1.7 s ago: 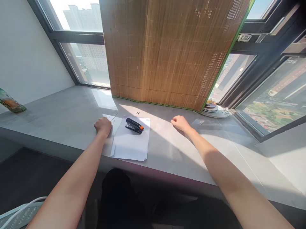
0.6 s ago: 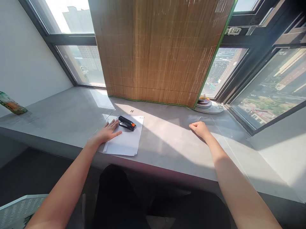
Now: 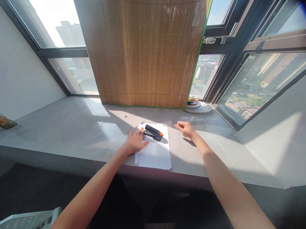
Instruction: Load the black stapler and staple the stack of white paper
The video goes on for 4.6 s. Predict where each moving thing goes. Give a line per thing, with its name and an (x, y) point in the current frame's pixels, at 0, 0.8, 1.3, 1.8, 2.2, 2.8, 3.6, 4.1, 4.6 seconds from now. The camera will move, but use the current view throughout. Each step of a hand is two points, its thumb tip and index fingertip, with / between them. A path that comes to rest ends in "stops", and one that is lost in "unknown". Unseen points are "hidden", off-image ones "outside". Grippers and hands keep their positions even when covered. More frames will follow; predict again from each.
black stapler with orange button: (153, 133) (162, 130) (162, 129) (162, 129) (162, 129) (162, 129) (163, 121) (159, 123) (160, 129)
stack of white paper: (154, 146) (162, 142) stops
left hand: (149, 141)/(147, 131) (153, 136)/(154, 125) (153, 135)/(154, 125) (152, 135)/(152, 127) (152, 136)/(152, 128) (152, 136)/(152, 128) (142, 111)/(150, 115) (148, 118)/(150, 120) (146, 113)/(148, 116)
right hand: (174, 126)/(181, 129) (166, 135)/(164, 132) (168, 129)/(164, 126) (170, 125)/(166, 126) (171, 128)/(165, 128) (166, 128)/(164, 125) (169, 125)/(165, 120) (165, 128)/(160, 125) (163, 133)/(162, 129)

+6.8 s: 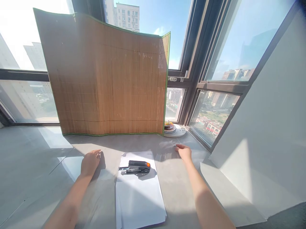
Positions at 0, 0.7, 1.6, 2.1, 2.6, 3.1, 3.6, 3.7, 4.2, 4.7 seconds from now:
black stapler with orange button: (138, 167) (138, 167) (141, 162) (141, 163) (141, 161) (145, 158) (143, 161) (143, 161) (146, 159) (141, 164)
small strip of staples: (99, 154) hidden (125, 164) (126, 165) (127, 163) hidden hidden hidden hidden hidden
left hand: (97, 155)/(101, 152) (120, 157)/(121, 156) (127, 165)/(126, 164) (128, 165)/(126, 164) (127, 164)/(126, 163) (127, 163)/(127, 162) (128, 166)/(129, 166) (128, 166)/(130, 166) (128, 164)/(129, 164) (133, 163)/(130, 163)
right hand: (175, 146)/(176, 147) (157, 149)/(155, 147) (142, 166)/(140, 160) (143, 166)/(140, 160) (143, 166)/(141, 160) (145, 163)/(144, 156) (145, 165)/(143, 159) (145, 166)/(142, 159) (147, 163)/(145, 156) (141, 170)/(140, 160)

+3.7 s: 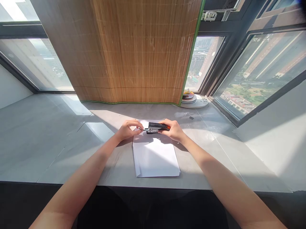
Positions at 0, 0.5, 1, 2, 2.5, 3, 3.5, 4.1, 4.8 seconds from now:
black stapler with orange button: (157, 128) (161, 126) (155, 130) (176, 118) (175, 121) (175, 121) (170, 122) (169, 123) (167, 123)
stack of white paper: (155, 150) (155, 150) (155, 150) (152, 148) (149, 153) (150, 152) stops
left hand: (142, 131)/(144, 131) (142, 129)/(143, 129) (147, 128)/(144, 128) (143, 128)/(144, 123) (138, 126)/(142, 123) stops
right hand: (159, 132)/(156, 126) (162, 130)/(160, 124) (155, 134)/(154, 126) (174, 121)/(174, 116) (173, 122)/(172, 117) (173, 122)/(169, 117) (169, 123)/(164, 118) (168, 123)/(163, 120) (168, 124)/(162, 122)

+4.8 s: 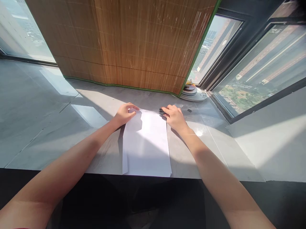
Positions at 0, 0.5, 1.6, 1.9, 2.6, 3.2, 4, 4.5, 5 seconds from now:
black stapler with orange button: (164, 113) (164, 111) (149, 124) (149, 124) (171, 126) (188, 128) stops
stack of white paper: (146, 142) (148, 142) (147, 141) (147, 141) (172, 143) (190, 144) (187, 142) stops
left hand: (135, 112)/(139, 111) (135, 113)/(139, 112) (136, 112)/(137, 112) (128, 99)/(129, 106) (126, 101)/(127, 107) (127, 101)/(127, 107) (112, 114)/(108, 119) (95, 116)/(89, 122) (95, 115)/(93, 122)
right hand: (165, 114)/(160, 111) (166, 114)/(162, 108) (154, 117)/(151, 112) (163, 116)/(162, 114) unknown

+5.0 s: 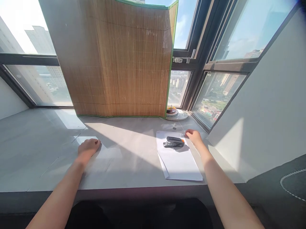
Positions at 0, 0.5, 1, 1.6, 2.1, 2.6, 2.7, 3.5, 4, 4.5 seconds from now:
black stapler with orange button: (174, 142) (174, 142) (174, 142) (171, 143) (132, 147) (88, 150) (87, 150) (89, 148) stops
stack of white paper: (177, 156) (177, 156) (177, 156) (178, 156) (139, 159) (91, 162) (89, 163) (86, 163) stops
left hand: (100, 142)/(98, 148) (67, 153)/(61, 149) (72, 159)/(61, 156) (74, 160)/(64, 158) (64, 164)/(63, 155) (64, 164)/(64, 155) (65, 164)/(65, 155) (64, 163)/(64, 155) stops
right hand: (186, 133)/(186, 135) (186, 132)/(185, 133) (176, 134)/(174, 132) (174, 135)/(170, 131) (141, 136)/(136, 132) (108, 135)/(105, 132) (108, 135)/(105, 132) (163, 138)/(162, 139) (185, 142)/(195, 150) (185, 142)/(193, 149)

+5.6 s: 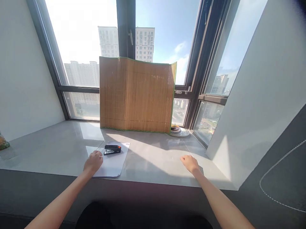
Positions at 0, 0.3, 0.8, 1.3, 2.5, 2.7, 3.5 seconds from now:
black stapler with orange button: (112, 149) (112, 149) (112, 149) (137, 152) (149, 152) stops
stack of white paper: (110, 160) (110, 160) (114, 161) (138, 162) (152, 163) stops
left hand: (99, 157)/(102, 157) (113, 166)/(114, 159) (117, 166)/(118, 158) (145, 169)/(142, 160) (160, 170)/(155, 162) (160, 170)/(154, 163) (141, 158)/(141, 154)
right hand: (182, 158)/(184, 166) (183, 159)/(184, 166) (183, 159)/(184, 166) (183, 158)/(184, 166) (152, 148)/(154, 146) (153, 154)/(153, 150) (153, 152)/(153, 150)

